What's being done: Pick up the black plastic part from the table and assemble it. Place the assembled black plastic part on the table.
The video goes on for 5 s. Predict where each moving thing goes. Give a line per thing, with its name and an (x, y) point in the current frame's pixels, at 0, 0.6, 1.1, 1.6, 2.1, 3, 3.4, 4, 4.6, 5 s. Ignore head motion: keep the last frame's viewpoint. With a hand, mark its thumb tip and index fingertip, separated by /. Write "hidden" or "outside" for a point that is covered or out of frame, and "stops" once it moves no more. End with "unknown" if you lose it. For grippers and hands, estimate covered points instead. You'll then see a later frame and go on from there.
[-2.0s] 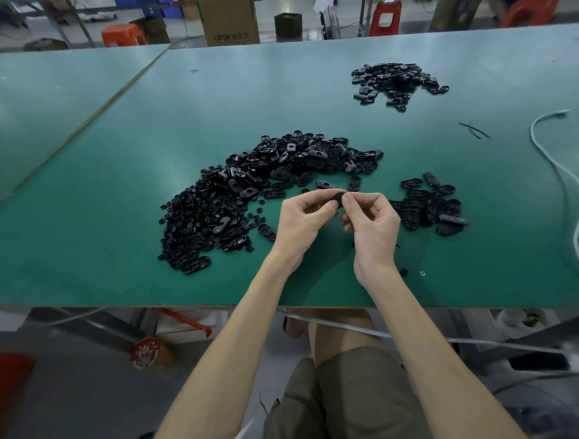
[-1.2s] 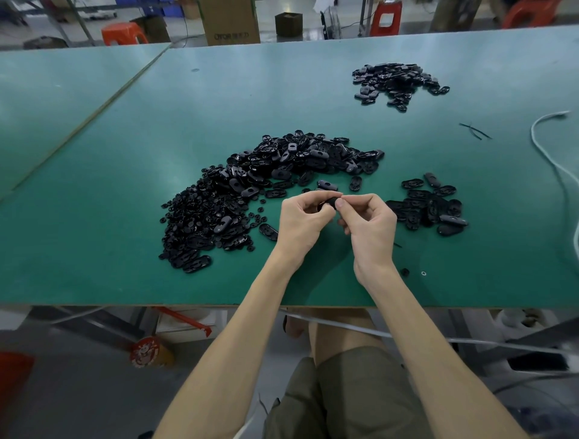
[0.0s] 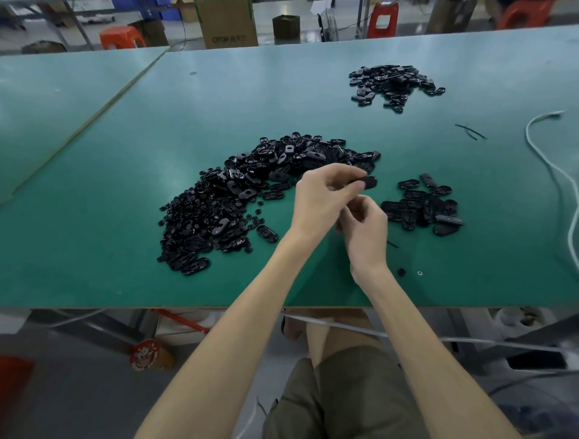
black oval plastic part: (365, 183) (449, 216) stops
black oval plastic part: hidden hidden (321, 199) (326, 205) (327, 207) (334, 200) (335, 198) (334, 199) stops
left hand: (358, 187)/(361, 178) (329, 184)/(348, 173) (315, 203)/(316, 190) (324, 214)/(323, 202) (259, 204)/(254, 202) (317, 193)/(320, 200) (324, 201)/(325, 202) (323, 205)/(324, 202) (322, 204)/(318, 199) (322, 202)/(319, 198)
right hand: (338, 205)/(336, 209) (333, 208)/(331, 207) (338, 205)/(336, 203) (339, 201)/(342, 195) (335, 206)/(338, 200) (341, 203)/(342, 193) (340, 205)/(340, 193) (336, 206)/(336, 194) stops

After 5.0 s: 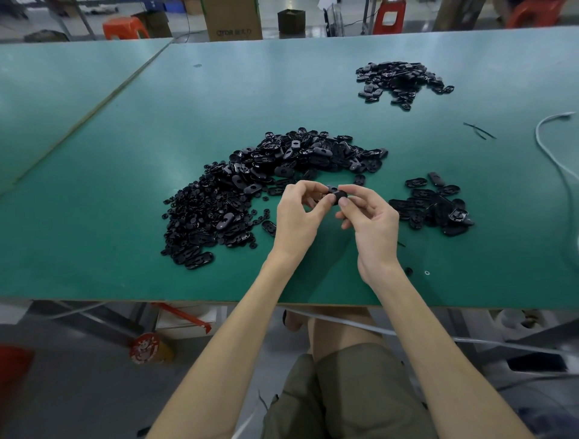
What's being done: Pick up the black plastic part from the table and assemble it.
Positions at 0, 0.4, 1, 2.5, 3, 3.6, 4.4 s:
black oval plastic part: (337, 195) (335, 194) (325, 196) (333, 200) (338, 198) (336, 199) (464, 213)
left hand: (329, 198)/(326, 194) (326, 194)/(325, 189) (323, 193)/(327, 191) (326, 208)/(337, 197) (333, 206)/(337, 193) (331, 207)/(337, 196) (355, 174)/(370, 164)
right hand: (341, 203)/(340, 190) (333, 204)/(338, 196) (334, 198)/(334, 199) (342, 197)/(341, 202) (350, 194)/(346, 201) (347, 196)/(344, 202) (347, 201)/(338, 210)

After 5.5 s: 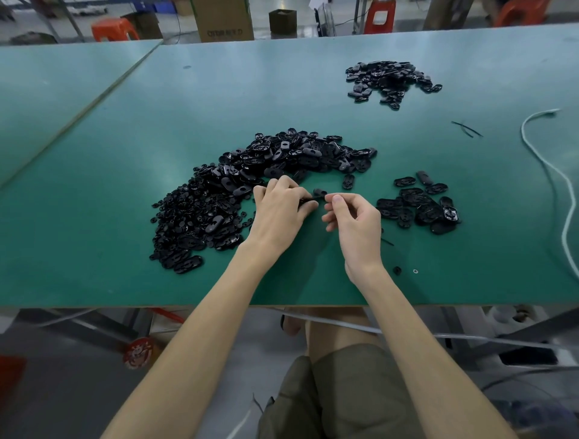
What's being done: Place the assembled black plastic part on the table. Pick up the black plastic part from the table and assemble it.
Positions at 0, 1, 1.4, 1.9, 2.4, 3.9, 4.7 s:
black oval plastic part: (306, 200) (320, 199) (320, 201) (332, 197) (329, 195) (331, 194) (326, 195)
left hand: (314, 197)/(310, 195) (268, 196)/(266, 198) (254, 204)/(249, 205) (319, 189)/(315, 191) (317, 197)/(318, 189) (323, 200)/(320, 191) (319, 200)/(315, 195)
right hand: (338, 200)/(328, 202) (330, 202)/(326, 199) (330, 204)/(325, 200) (337, 202)/(331, 194) (337, 201)/(333, 194) (339, 201)/(334, 192) (328, 205)/(327, 194)

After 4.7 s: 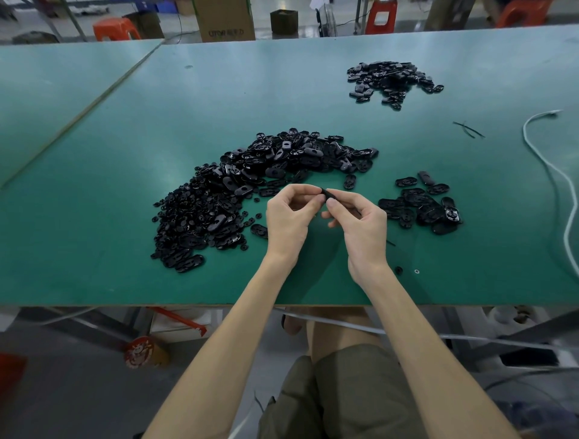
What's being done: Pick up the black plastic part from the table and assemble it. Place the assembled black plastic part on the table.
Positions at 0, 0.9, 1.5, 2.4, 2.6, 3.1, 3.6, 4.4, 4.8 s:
black oval plastic part: (327, 195) (317, 187) (333, 193) (331, 195) (331, 195) hidden hidden hidden hidden
left hand: (320, 200)/(316, 195) (319, 189)/(318, 177) (328, 200)/(329, 190) (326, 204)/(329, 193) (326, 203)/(329, 192) (393, 187)/(406, 170) (315, 204)/(298, 194) (305, 203)/(313, 196) (264, 216)/(260, 210)
right hand: (330, 205)/(329, 194) (337, 196)/(338, 187) (340, 198)/(337, 194) (339, 198)/(337, 199) (338, 199)/(336, 199) (370, 196)/(351, 187) (349, 201)/(341, 196) (328, 199)/(325, 195) (328, 204)/(326, 196)

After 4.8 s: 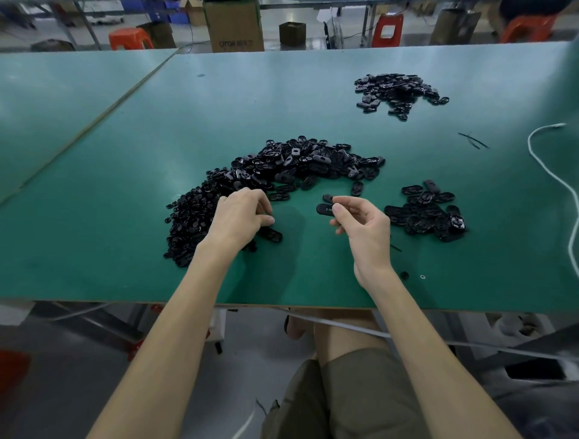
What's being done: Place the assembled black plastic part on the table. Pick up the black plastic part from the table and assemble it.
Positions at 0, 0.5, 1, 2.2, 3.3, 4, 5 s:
black oval plastic part: (327, 209) (331, 205) (338, 200) (337, 196) (334, 196) (325, 192) (339, 199)
left hand: (272, 220)/(269, 214) (318, 191)/(310, 194) (328, 198)/(325, 192) (338, 204)/(327, 199) (333, 202)/(336, 203) (323, 197)/(329, 197) (329, 200)/(337, 201)
right hand: (336, 209)/(334, 202) (342, 209)/(339, 201) (346, 208)/(347, 199) (343, 208)/(345, 198) (342, 207)/(344, 197) (341, 204)/(344, 200) (344, 201)/(349, 194)

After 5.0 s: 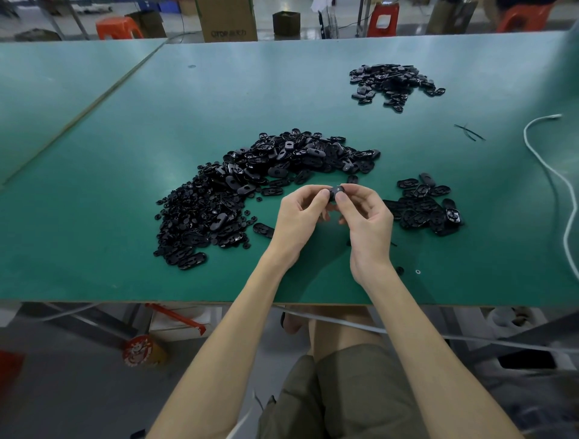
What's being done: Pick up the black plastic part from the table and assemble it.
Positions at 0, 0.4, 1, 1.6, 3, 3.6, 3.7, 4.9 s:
right hand: (339, 194)/(344, 188) (337, 194)/(343, 188) (337, 196)/(343, 188) (337, 197)/(341, 191) (334, 198)/(340, 193) (335, 195)/(337, 196) stops

